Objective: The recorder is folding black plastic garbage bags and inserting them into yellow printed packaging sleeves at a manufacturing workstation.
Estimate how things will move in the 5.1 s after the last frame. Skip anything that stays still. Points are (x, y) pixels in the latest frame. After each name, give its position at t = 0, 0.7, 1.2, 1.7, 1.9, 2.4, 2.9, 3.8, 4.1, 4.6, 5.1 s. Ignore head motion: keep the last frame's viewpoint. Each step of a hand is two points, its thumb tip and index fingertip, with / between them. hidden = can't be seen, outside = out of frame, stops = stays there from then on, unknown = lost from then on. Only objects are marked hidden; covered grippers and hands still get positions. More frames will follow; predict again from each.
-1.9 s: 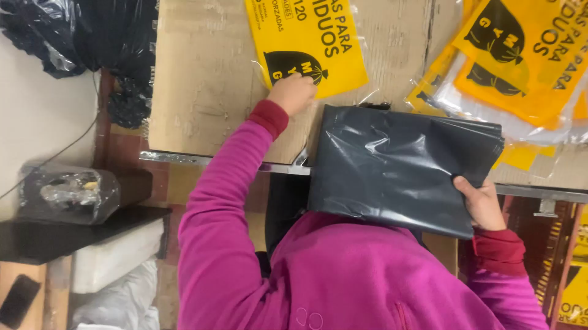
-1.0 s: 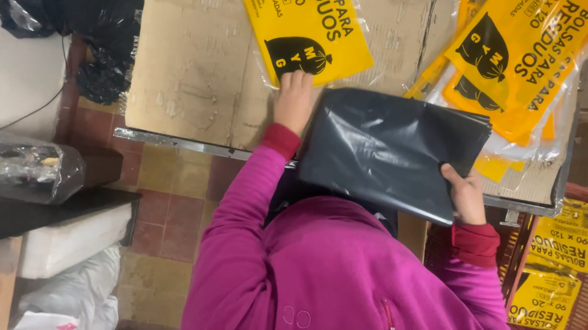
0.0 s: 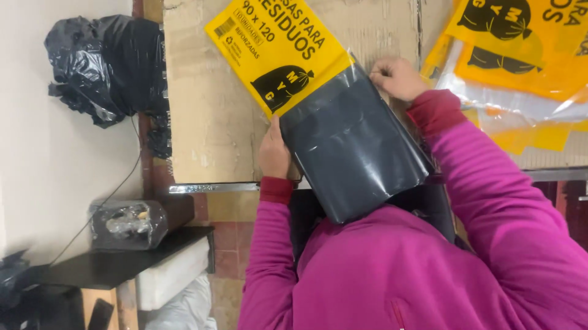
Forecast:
black plastic garbage bags: (354, 147) (370, 166) (467, 187) (563, 305) outside hidden hidden hidden hidden hidden hidden
yellow printed packaging sleeve: (280, 48) (332, 75) (467, 150) outside outside hidden hidden hidden hidden hidden hidden
black plastic garbage bags: hidden hidden hidden hidden hidden hidden hidden outside outside (348, 12) outside
left hand: (278, 137)/(274, 114) (305, 174)/(309, 152) (352, 219)/(375, 210) (536, 206)/(552, 179) (424, 90)/(420, 80) (348, 94)/(340, 92) (350, 94)/(344, 92) outside outside (119, 169)/(135, 135) outside
right hand: (373, 76)/(375, 78) (413, 121)/(415, 119) (587, 162)/(578, 162) outside outside outside (504, 92)/(535, 60) (494, 40)/(514, 21) (500, 33)/(517, 15) (497, 70)/(577, 18) (550, 15)/(538, 18)

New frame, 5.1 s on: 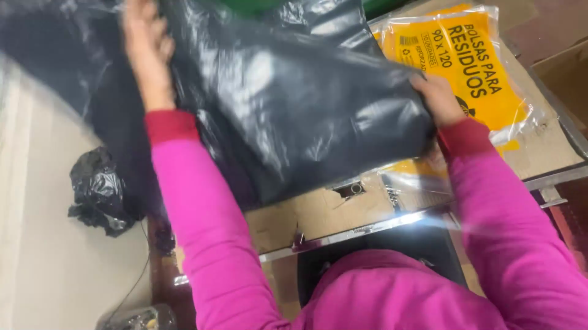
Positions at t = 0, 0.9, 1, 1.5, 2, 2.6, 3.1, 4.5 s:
black plastic garbage bags: (266, 101) (291, 121) (294, 135) (298, 145) (321, 161) (299, 164) (293, 162) (343, 188)
left hand: (127, 36)/(133, 24) (203, 220)/(204, 230) (204, 246)/(203, 256) (297, 136)/(284, 114) (245, 119)/(257, 114) (203, 160)/(195, 154) unknown
right hand: (421, 86)/(418, 90) (419, 144)/(428, 152) (428, 169)/(436, 174) (328, 116)/(327, 97) (365, 51)/(369, 49) (405, 92)/(387, 94) (389, 71)/(383, 68) (314, 257)/(303, 231)

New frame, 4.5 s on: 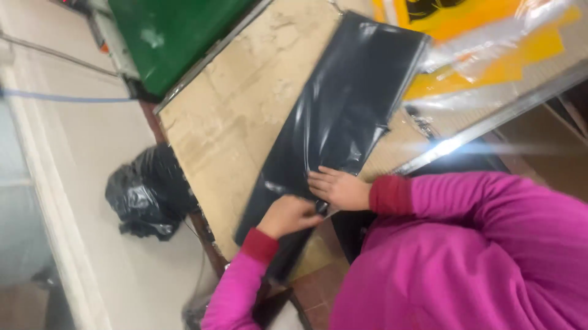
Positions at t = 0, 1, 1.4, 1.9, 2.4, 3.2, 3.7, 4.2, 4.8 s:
black plastic garbage bags: (335, 128) (350, 128) (366, 129) (380, 146) (372, 119) (467, 92) (420, 134) (337, 180) (356, 199)
yellow printed packaging sleeve: (455, 9) (455, 9) (455, 9) outside (322, 54) (283, 95) (286, 113) (275, 106) (308, 134)
left hand: (308, 205)/(304, 200) (332, 100)/(312, 93) (370, 49)/(365, 41) (431, 27)/(429, 25) (348, 153)/(339, 126) (321, 142)/(319, 141) (309, 162)/(306, 158) (283, 175)/(283, 176) (315, 219)/(314, 223)
right hand: (330, 204)/(312, 183) (407, 77)/(423, 40) (397, 105)/(392, 99) (408, 122)/(399, 114) (400, 94)/(392, 90) (549, 96)/(550, 84) (475, 127)/(470, 117) (411, 177)/(409, 180) (378, 152)/(380, 147)

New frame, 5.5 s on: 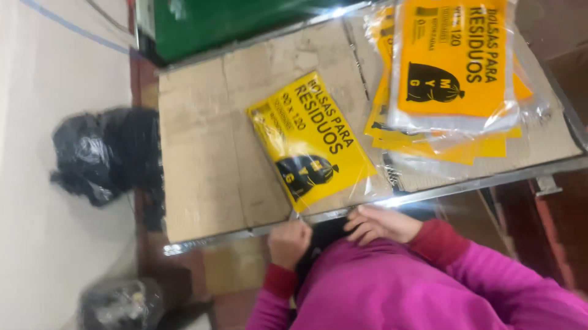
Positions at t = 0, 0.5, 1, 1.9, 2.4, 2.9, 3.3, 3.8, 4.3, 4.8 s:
yellow printed packaging sleeve: (312, 142) (325, 184) (469, 222) hidden hidden hidden hidden hidden hidden hidden
black plastic garbage bags: hidden hidden hidden hidden outside (271, 16) (264, 110) (255, 100) (295, 95) (289, 128)
left hand: (307, 223)/(303, 229) (332, 250)/(329, 251) (305, 205)/(303, 208) (300, 112)/(303, 117) (268, 51)/(274, 52) (239, 79)/(247, 72) (155, 204)/(157, 170) (110, 52)/(117, 38) (202, 185)/(197, 195) (222, 212)/(207, 209)
right hand: (364, 201)/(351, 215) (343, 209)/(339, 246) (511, 226)/(483, 211) (521, 168)/(523, 177) (412, 119)/(416, 105) (417, 123)/(417, 109) (404, 119)/(423, 91) (432, 105)/(426, 105) (417, 124)/(422, 120) (403, 186)/(403, 165)

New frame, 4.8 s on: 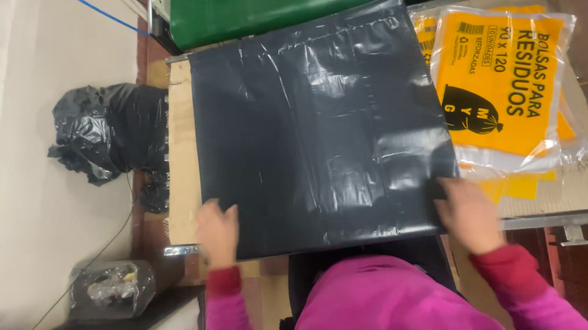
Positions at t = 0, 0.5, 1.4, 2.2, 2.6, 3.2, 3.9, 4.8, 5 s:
black plastic garbage bags: (322, 133) (315, 135) (313, 145) (326, 150) (351, 164) (378, 178) (396, 176) (443, 191) (434, 204)
left hand: (235, 209)/(219, 205) (319, 127)/(313, 100) (204, 111)/(189, 96) (220, 223)/(224, 209) (331, 161)/(317, 131) (286, 240)/(280, 233) (314, 177)/(305, 180) (459, 112)/(464, 106) (460, 141)/(470, 132)
right hand: (434, 204)/(437, 181) (391, 47)/(407, 28) (431, 64)/(416, 62) (449, 184)/(446, 171) (331, 152)/(341, 124) (314, 236)/(306, 209) (375, 233)/(369, 229) (447, 169)/(447, 151) (432, 182)/(431, 173)

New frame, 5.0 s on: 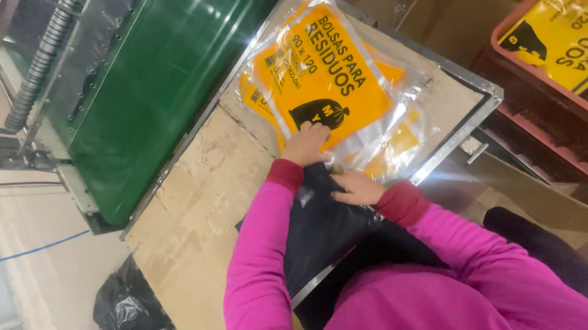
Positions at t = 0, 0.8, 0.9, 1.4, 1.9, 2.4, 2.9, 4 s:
black plastic garbage bags: (322, 234) (318, 220) (319, 225) (329, 126) (384, 176) (323, 199) (340, 211) (271, 280)
yellow printed packaging sleeve: (323, 78) (313, 68) (302, 65) (222, 193) (212, 217) (192, 252) (198, 258) (183, 259)
left hand: (326, 149)/(325, 136) (322, 124)/(319, 121) (302, 116)/(301, 116) (250, 249)/(252, 247) (262, 241)/(256, 236) (255, 265)/(250, 266) (249, 267)/(247, 270) (225, 308)/(222, 307)
right hand: (334, 195)/(330, 186) (326, 206)/(333, 194) (329, 211)/(326, 201) (357, 136)/(353, 123) (433, 163)/(428, 152) (354, 195)/(348, 184) (351, 186)/(349, 180) (238, 223)/(238, 215)

